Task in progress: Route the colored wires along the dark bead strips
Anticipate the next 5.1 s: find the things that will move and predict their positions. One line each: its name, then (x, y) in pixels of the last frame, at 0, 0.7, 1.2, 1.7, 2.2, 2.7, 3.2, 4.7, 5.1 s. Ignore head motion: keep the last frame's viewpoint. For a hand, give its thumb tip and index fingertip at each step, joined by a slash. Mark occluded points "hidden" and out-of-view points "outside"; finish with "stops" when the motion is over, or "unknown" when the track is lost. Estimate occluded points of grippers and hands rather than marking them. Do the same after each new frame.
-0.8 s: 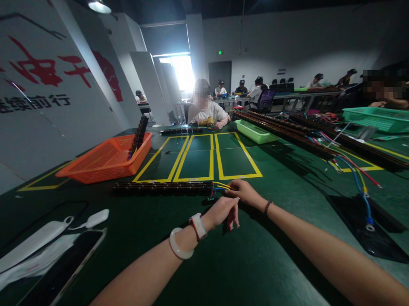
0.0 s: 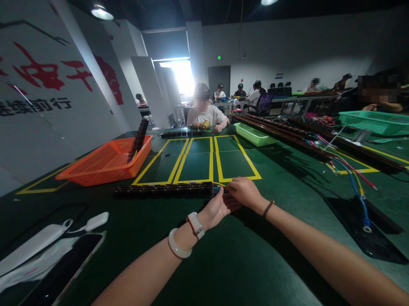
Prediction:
left hand: (225, 187)/(237, 196) (224, 189)/(224, 193) (222, 188)/(229, 193) (224, 190)/(231, 194) (226, 191)/(231, 192) (225, 190)/(230, 194) (227, 190)/(232, 193) (231, 191)/(239, 217) (230, 193)/(236, 223)
right hand: (229, 188)/(232, 192) (226, 200)/(223, 197) (226, 198)/(230, 199) (234, 188)/(233, 189) (230, 186)/(230, 185) (231, 198)/(237, 199) (233, 191)/(238, 194) (236, 196)/(234, 200) (232, 197)/(233, 201)

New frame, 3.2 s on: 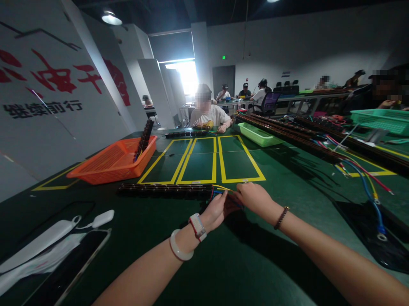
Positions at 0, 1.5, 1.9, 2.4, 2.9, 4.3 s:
dark bead strip with colored wires: (174, 191) (173, 192) (172, 191) (168, 190) (173, 183) (260, 128)
left hand: (229, 191)/(235, 194) (234, 193)/(242, 219) (232, 194)/(239, 225) (250, 235)/(238, 241) (251, 235)/(243, 241) (252, 234)/(244, 240)
right hand: (236, 192)/(241, 195) (239, 197)/(237, 201) (234, 198)/(236, 203) (202, 199)/(203, 185) (210, 185)/(207, 176) (270, 136)/(278, 133)

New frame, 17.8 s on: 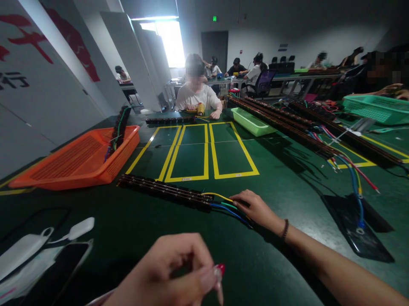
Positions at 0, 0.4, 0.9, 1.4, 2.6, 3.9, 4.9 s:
dark bead strip with colored wires: (174, 192) (174, 194) (173, 194) (172, 198) stops
left hand: (219, 266)/(212, 282) (238, 212)/(247, 229) (227, 201)/(242, 209) (225, 204)/(232, 208) (224, 203)/(237, 208) (224, 205)/(236, 217) (238, 216)/(245, 237)
right hand: (235, 204)/(230, 201) (229, 211)/(230, 208) (230, 207)/(232, 212) (230, 214)/(225, 209) (238, 201)/(234, 197) (240, 211)/(244, 214) (241, 215)/(239, 219)

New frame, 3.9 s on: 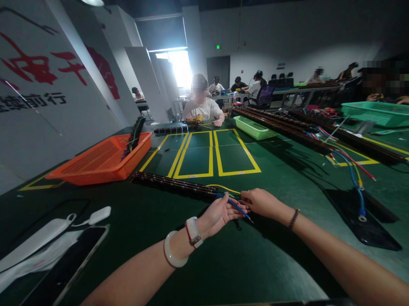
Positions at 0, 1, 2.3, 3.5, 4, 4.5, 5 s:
dark bead strip with colored wires: (181, 186) (181, 186) (173, 192) (169, 198) stops
left hand: (227, 193)/(238, 203) (239, 199)/(247, 220) (252, 221)/(251, 246) (238, 200)/(249, 215) (238, 200)/(250, 217) (226, 193)/(232, 195) (223, 192)/(228, 195)
right hand: (242, 201)/(247, 205) (243, 202)/(241, 207) (217, 208)/(220, 212) (227, 192)/(227, 195) (232, 201)/(228, 203) (229, 199)/(226, 198) (227, 204)/(224, 202)

